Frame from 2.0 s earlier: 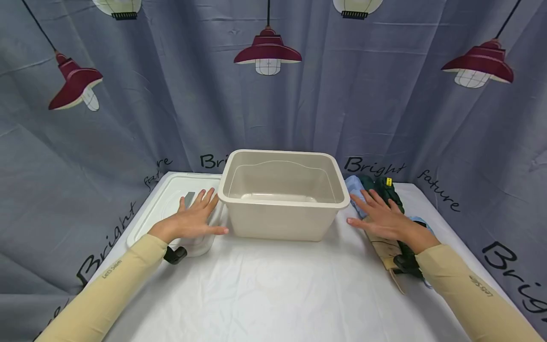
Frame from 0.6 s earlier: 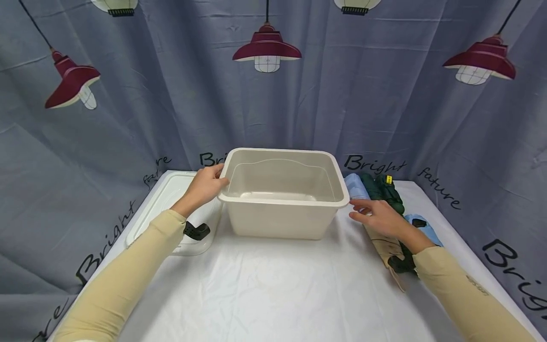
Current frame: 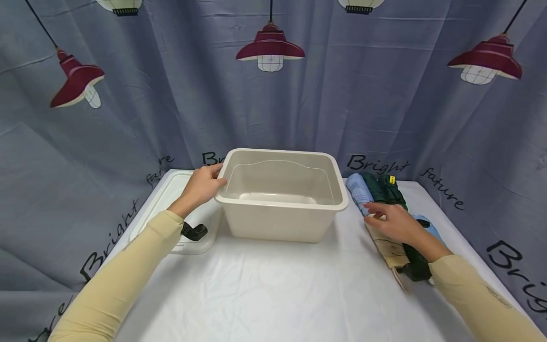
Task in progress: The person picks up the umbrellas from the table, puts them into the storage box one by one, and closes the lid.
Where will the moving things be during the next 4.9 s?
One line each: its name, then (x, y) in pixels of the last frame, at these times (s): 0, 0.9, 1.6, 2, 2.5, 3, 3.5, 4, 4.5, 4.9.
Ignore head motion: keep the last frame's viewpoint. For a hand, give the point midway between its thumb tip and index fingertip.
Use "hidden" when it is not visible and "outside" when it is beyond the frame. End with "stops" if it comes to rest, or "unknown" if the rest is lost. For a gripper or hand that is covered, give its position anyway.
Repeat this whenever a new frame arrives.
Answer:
cream folded umbrella: (387, 242) (387, 242) (387, 242) (385, 242) (382, 241) (381, 242) (381, 241) (381, 241) (379, 228) (380, 218)
right hand: (370, 212) (382, 221) (389, 224) (388, 223) (384, 225) (383, 224) (382, 227) (383, 225) (382, 212) (381, 200)

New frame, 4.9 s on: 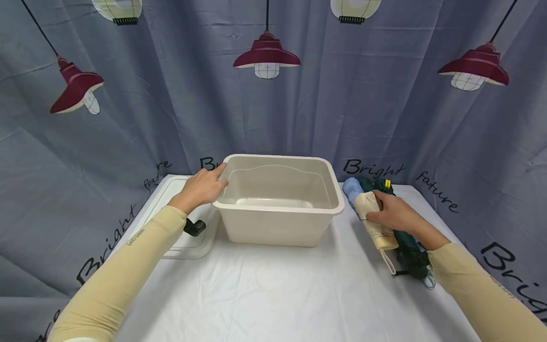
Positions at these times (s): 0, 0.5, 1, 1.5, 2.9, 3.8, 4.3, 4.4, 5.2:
cream folded umbrella: (375, 220) (370, 205) (360, 191) (347, 177) (293, 170) (267, 185) (257, 193) (256, 195) (250, 200)
right hand: (376, 203) (372, 187) (362, 174) (347, 161) (290, 163) (269, 180) (259, 188) (257, 190) (256, 196)

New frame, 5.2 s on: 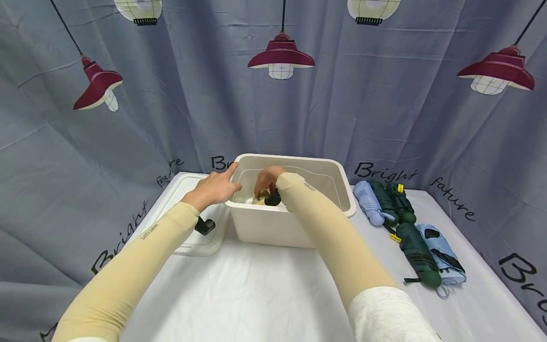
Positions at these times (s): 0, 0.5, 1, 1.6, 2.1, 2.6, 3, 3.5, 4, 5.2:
right hand: (267, 196) (268, 190) (277, 187) (291, 188) (305, 182) (327, 176) (349, 174) (383, 186) (406, 204) (411, 222)

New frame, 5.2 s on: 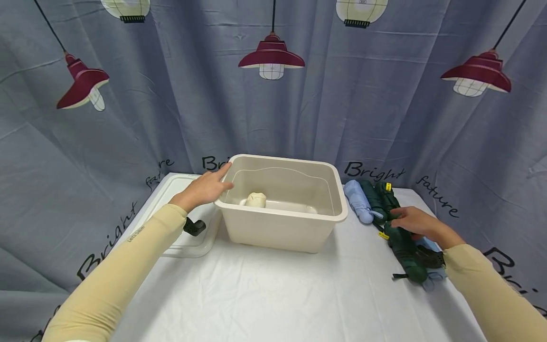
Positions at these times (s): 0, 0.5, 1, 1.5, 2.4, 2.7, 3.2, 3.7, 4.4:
dark green folded umbrella: (405, 251) (403, 250) (402, 250) (401, 250) (398, 248) (397, 247) (395, 244) (389, 232) (380, 208)
right hand: (398, 219) (402, 223) (405, 226) (402, 227) (392, 229) (391, 228) (391, 224) (382, 209) (376, 185)

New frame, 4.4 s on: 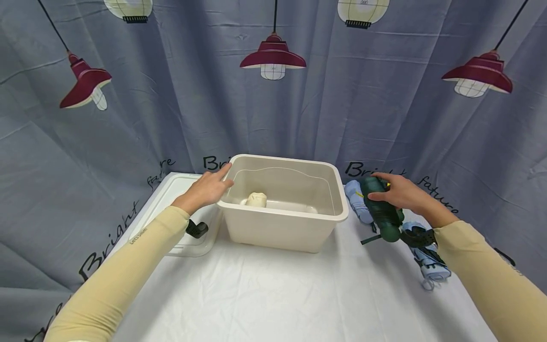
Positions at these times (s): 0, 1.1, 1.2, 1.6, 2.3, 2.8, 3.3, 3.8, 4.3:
dark green folded umbrella: (380, 208) (351, 171) (347, 168) (328, 165) (299, 170) (287, 186) (281, 196) (278, 202) (270, 201)
right hand: (377, 185) (345, 147) (341, 145) (325, 142) (296, 152) (282, 171) (278, 192) (280, 200) (279, 200)

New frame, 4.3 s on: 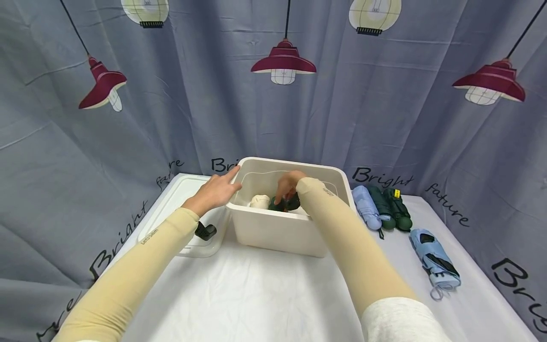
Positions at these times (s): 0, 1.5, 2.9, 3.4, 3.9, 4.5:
right hand: (286, 203) (277, 198) (326, 173) (351, 174) (376, 180) (395, 191)

